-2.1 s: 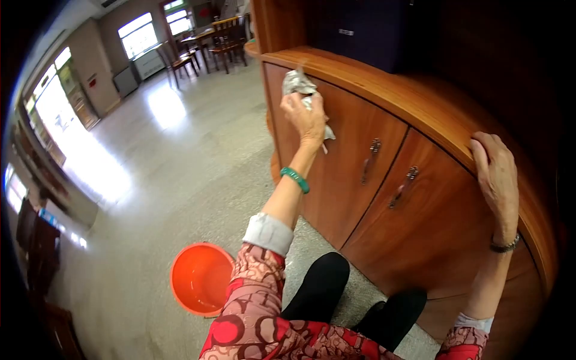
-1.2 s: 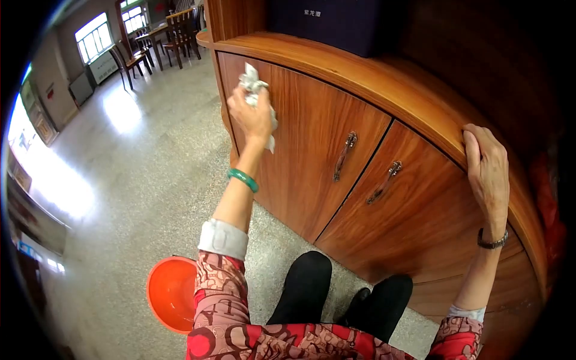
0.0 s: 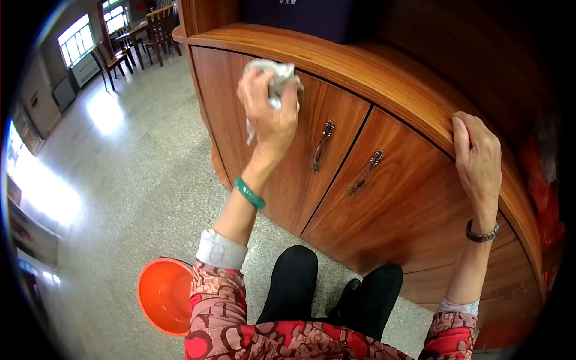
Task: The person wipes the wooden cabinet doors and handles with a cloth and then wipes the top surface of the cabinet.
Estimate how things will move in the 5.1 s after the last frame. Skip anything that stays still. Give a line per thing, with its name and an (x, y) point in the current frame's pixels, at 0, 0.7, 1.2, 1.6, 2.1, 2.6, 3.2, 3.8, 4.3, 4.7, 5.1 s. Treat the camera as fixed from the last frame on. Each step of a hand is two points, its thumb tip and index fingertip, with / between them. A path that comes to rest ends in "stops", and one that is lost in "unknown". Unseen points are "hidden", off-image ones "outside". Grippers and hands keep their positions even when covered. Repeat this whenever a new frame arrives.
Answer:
white cleaning cloth: (275, 79) (279, 104) (256, 145) (306, 62) (266, 130) (407, 78) (421, 93) (330, 36) (398, 64) (339, 42) (421, 89)
left hand: (293, 82)/(277, 74) (289, 102)/(280, 94) (257, 133)/(249, 135) (326, 64)/(309, 55) (270, 121)/(261, 120) (416, 90)/(404, 79) (436, 102)/(418, 85) (341, 41)/(322, 35) (412, 72)/(390, 65) (350, 46)/(328, 40) (428, 97)/(408, 92)
right hand: (461, 119)/(458, 120) (455, 120)/(461, 134) (455, 119)/(458, 131) (455, 122)/(459, 134) (454, 122)/(456, 134) (457, 125)/(459, 134) (458, 123)/(460, 132) (458, 126)/(459, 137) (461, 125)/(462, 135) (459, 129)/(458, 140) (458, 127)/(458, 138)

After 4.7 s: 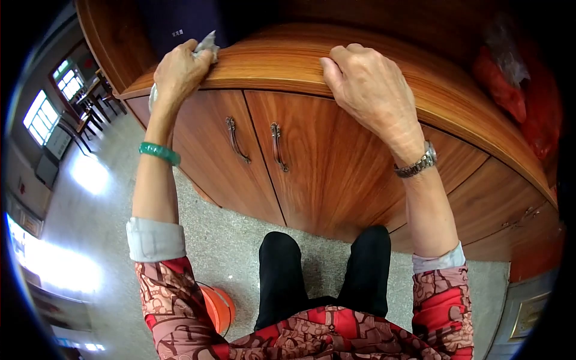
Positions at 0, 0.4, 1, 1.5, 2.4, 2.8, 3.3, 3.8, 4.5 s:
white cleaning cloth: (202, 49) (272, 46) (261, 42) (220, 38) (245, 31) (288, 41) (281, 31) (304, 43) (306, 35)
left hand: (208, 48)/(197, 50) (277, 50)/(268, 55) (266, 46)/(254, 49) (225, 34)/(217, 38) (253, 30)/(241, 30) (298, 46)/(282, 42) (292, 30)/(281, 32) (308, 44)/(292, 39) (312, 38)/(301, 34)

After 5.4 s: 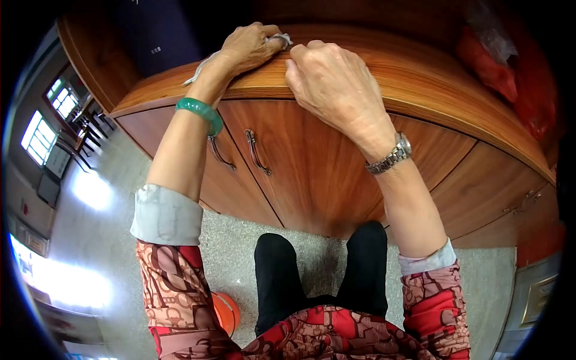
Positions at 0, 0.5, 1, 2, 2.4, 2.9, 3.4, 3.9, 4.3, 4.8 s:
white cleaning cloth: (277, 40) (266, 41) (263, 41) (279, 45) (279, 40) (280, 42) (267, 38) (277, 52) (246, 38) (240, 63)
left hand: (284, 39)/(278, 37) (275, 39)/(265, 43) (271, 42)/(261, 41) (287, 44)/(276, 42) (287, 39)/(278, 41) (287, 42)/(277, 43) (274, 36)/(262, 40) (283, 53)/(266, 52) (252, 35)/(241, 39) (247, 72)/(240, 61)

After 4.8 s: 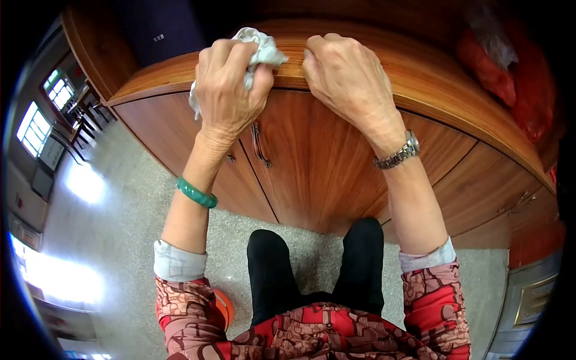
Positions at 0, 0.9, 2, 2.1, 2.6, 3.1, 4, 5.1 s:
white cleaning cloth: (254, 52) (280, 72) (265, 35) (262, 33) (233, 50) (233, 50) (233, 50) (265, 43)
left hand: (261, 61)/(256, 50) (286, 74)/(270, 68) (269, 36)/(257, 44) (272, 32)/(257, 38) (356, 182)/(355, 155) unknown
right hand: (314, 54)/(324, 64) (310, 53)/(323, 62) (316, 50)/(324, 59) (316, 51)/(324, 60) (315, 58)/(318, 63) (322, 63)/(324, 70) (323, 62)/(326, 72) (316, 56)/(323, 60)

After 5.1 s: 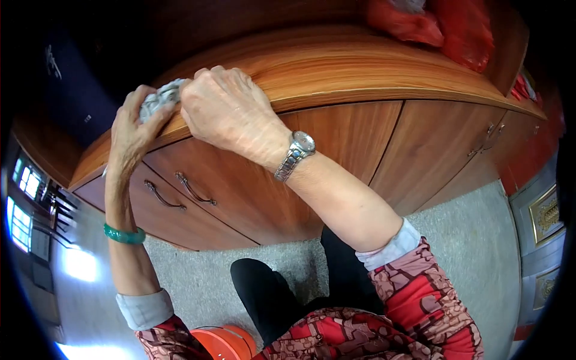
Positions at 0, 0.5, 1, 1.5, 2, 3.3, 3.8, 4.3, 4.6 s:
white cleaning cloth: (157, 103) (165, 87) (163, 105) (157, 98) (156, 98) (166, 96) (148, 99) (150, 113) (148, 115)
left hand: (168, 104)/(155, 95) (163, 84)/(155, 83) (162, 112)/(159, 109) (154, 99)/(148, 99) (153, 100)/(151, 101) (170, 101)/(171, 104) (149, 103)/(133, 97) (125, 96)/(120, 87) (130, 114)/(132, 120)
right hand: (193, 100)/(203, 98) (194, 99)/(205, 99) (191, 100)/(203, 102) (190, 97)/(201, 101) (185, 97)/(197, 98) (189, 96)/(200, 93) (188, 99)/(201, 99) (171, 97)/(184, 71) (166, 105)/(179, 73)

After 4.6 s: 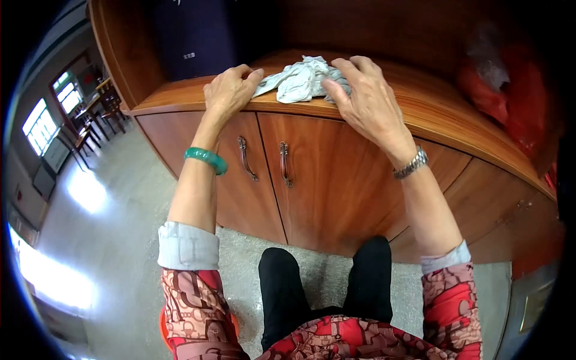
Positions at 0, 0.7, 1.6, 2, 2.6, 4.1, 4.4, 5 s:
white cleaning cloth: (304, 80) (401, 83) (368, 66) (389, 68) (407, 73) (357, 69) (373, 72) (375, 71)
left hand: (260, 70)/(251, 77) (264, 70)/(252, 79) (261, 73)/(252, 75) (264, 72)/(252, 76) (264, 72)/(253, 76) (263, 70)/(253, 65) (266, 67)/(259, 65) (267, 66)/(262, 67)
right hand: (327, 82)/(339, 63) (396, 72)/(403, 79) (359, 63)/(357, 62) (358, 63)/(374, 63) (395, 68)/(397, 65) (355, 58)/(356, 59) (366, 57)/(370, 58) (367, 52)/(373, 55)

